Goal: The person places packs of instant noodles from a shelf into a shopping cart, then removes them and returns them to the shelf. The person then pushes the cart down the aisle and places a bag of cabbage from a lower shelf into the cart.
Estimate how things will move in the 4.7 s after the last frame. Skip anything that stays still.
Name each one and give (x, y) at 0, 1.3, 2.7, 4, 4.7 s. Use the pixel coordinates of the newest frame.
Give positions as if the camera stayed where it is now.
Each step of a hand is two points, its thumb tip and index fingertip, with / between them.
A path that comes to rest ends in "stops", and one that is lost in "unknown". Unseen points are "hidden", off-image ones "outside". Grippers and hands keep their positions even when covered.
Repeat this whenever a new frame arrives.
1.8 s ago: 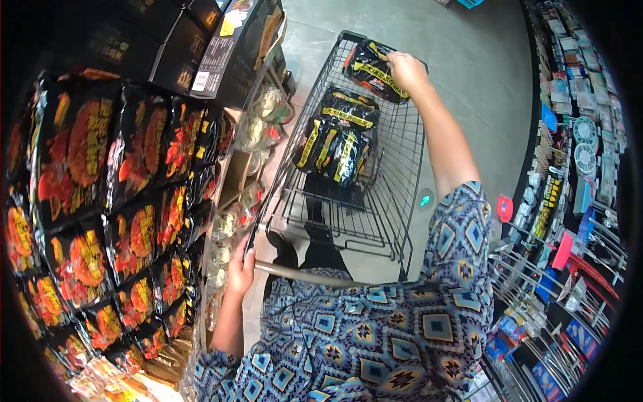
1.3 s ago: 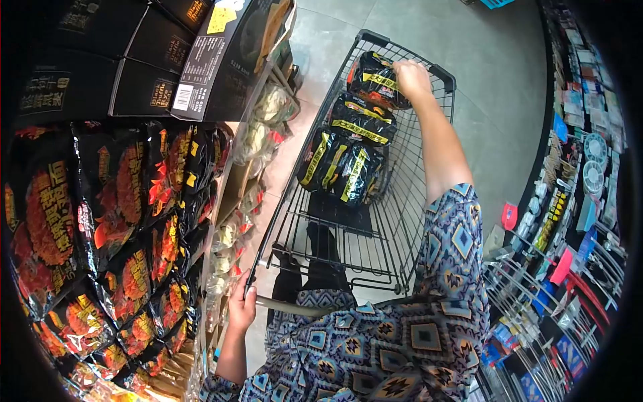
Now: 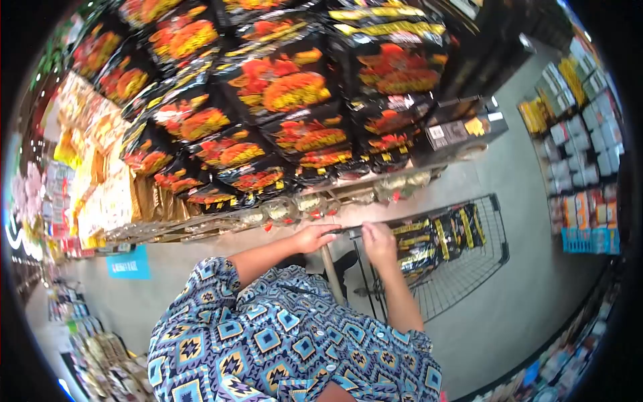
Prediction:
black wire shopping cart: (427, 259) (348, 271) (341, 286) (286, 276) (153, 284)
left hand: (333, 238)/(339, 228) (252, 239)/(250, 241) (232, 262)/(236, 262) (227, 247)/(230, 248) (229, 248)/(232, 249)
right hand: (367, 230)/(366, 225) (302, 235)/(320, 225) (289, 236)/(304, 227) (256, 241)/(268, 233) (113, 185)/(110, 181)

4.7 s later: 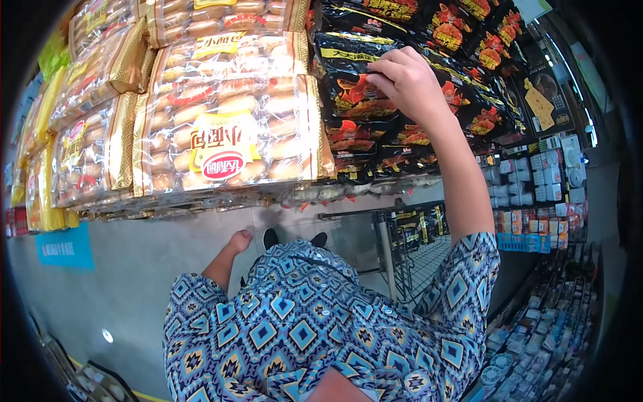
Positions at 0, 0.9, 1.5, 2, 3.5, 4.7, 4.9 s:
black wire shopping cart: (417, 251) (417, 251) (417, 251) (417, 251) (417, 251) (459, 224) (461, 224)
left hand: (251, 236)/(250, 238) (252, 240)/(252, 243) (251, 244)/(250, 246) (252, 244)/(250, 247) (250, 246)/(249, 248) (354, 216)/(352, 199) (351, 213)/(348, 199)
right hand: (373, 76)/(377, 68) (354, 67)/(359, 59) (347, 100)/(341, 77) (362, 101)/(357, 76) (356, 145)/(368, 150) (415, 249)/(412, 252) (399, 244)/(396, 249)

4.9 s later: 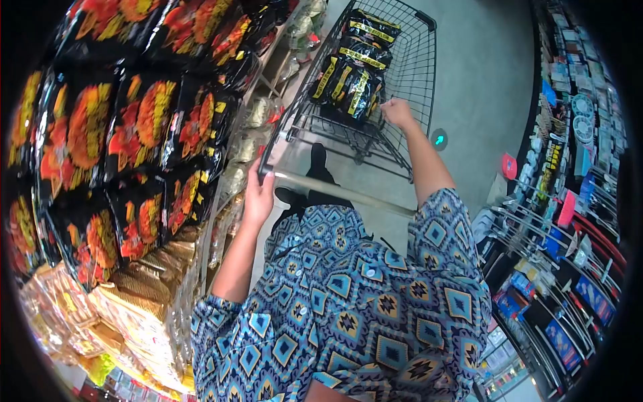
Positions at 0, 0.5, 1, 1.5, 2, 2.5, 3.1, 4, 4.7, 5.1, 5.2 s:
black wire shopping cart: (367, 95) (372, 63) (375, 59) (375, 56) (326, 80) (326, 141) (307, 182) (316, 168) (344, 130) (359, 131) (360, 136)
left hand: (271, 174)/(260, 160) (267, 186)/(255, 169) (267, 192)/(256, 173) (267, 191)/(257, 173) (263, 198)/(253, 179) (262, 204)/(253, 183) (248, 262)/(250, 264) (250, 244)/(251, 243) (246, 246)/(248, 247) (249, 236)/(251, 235) (246, 241)/(248, 240)
right hand: (380, 106)/(384, 111) (370, 100)/(376, 103) (335, 81)/(344, 86) (333, 81)/(338, 86) (351, 98)/(352, 91) (306, 118)/(306, 108) (244, 191)/(246, 186) (257, 195)/(256, 180) (299, 189)/(321, 181) (317, 214)/(336, 207) (322, 221)/(341, 215)

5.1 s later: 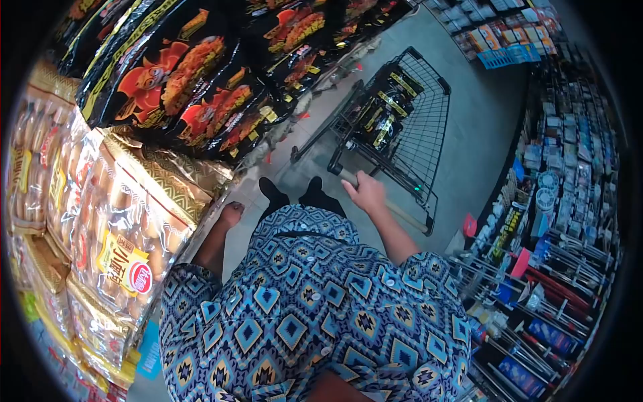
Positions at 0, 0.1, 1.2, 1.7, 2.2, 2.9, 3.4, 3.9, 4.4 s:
black wire shopping cart: (397, 131) (396, 134) (385, 134) (376, 140) stops
left hand: (243, 205)/(243, 207) (240, 209)/(239, 211) (240, 183)/(242, 186) (268, 118)/(273, 123) (259, 112)/(266, 115) (273, 122)/(275, 123) (269, 122)/(266, 117) (256, 98)/(268, 96) (290, 149)/(291, 154)
right hand: (344, 183)/(359, 183) (345, 191)/(360, 191) (344, 188)/(347, 188) (349, 213)/(355, 206) (353, 215)/(358, 209) (353, 209)/(357, 204) stops

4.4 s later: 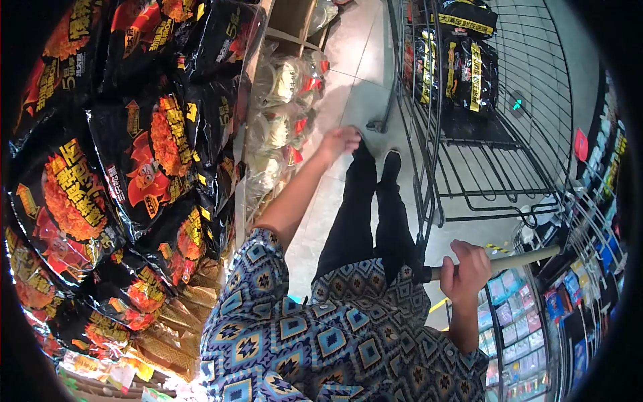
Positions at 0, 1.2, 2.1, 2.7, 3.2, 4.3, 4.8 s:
black wire shopping cart: (477, 106) (531, 150) (535, 134) (511, 116) (514, 118) (516, 127) (526, 127)
left hand: (351, 128)/(357, 132) (398, 194)/(401, 178) (407, 247)/(399, 225) (402, 249)/(395, 226) stops
right hand: (448, 257)/(456, 245) (433, 264)/(438, 258) (439, 80)/(449, 80) (440, 87)/(443, 86) (479, 48)/(484, 56) (492, 75)/(502, 83) (486, 76)/(494, 78)

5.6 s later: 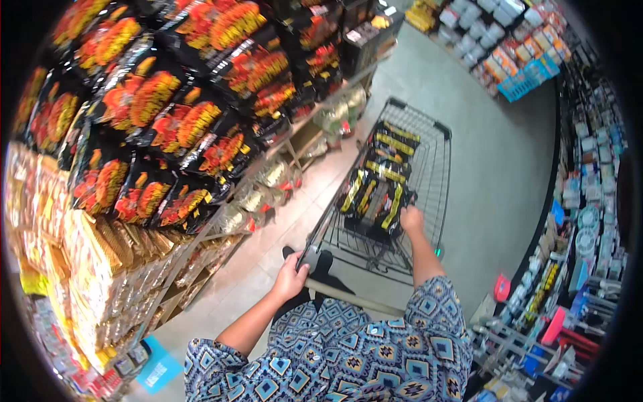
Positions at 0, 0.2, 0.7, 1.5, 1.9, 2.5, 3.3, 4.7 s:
black wire shopping cart: (387, 196) (383, 197) (383, 229) (310, 269) stops
black instant noodle multipack: (391, 207) (396, 207) (344, 196) (193, 233) (168, 207) (114, 208) (25, 213) (48, 167)
left hand: (306, 266)/(303, 253) (307, 266)/(302, 252) (297, 247)/(290, 234) (168, 238)/(184, 216) (154, 203)/(175, 184) (129, 218)/(134, 196) (49, 244)/(38, 227) (35, 206)/(40, 196)
right hand: (403, 208)/(406, 212) (407, 206)/(410, 209) (368, 198)/(387, 206) (176, 205)/(194, 191) (143, 174)/(152, 163) (62, 171)/(60, 164) unknown

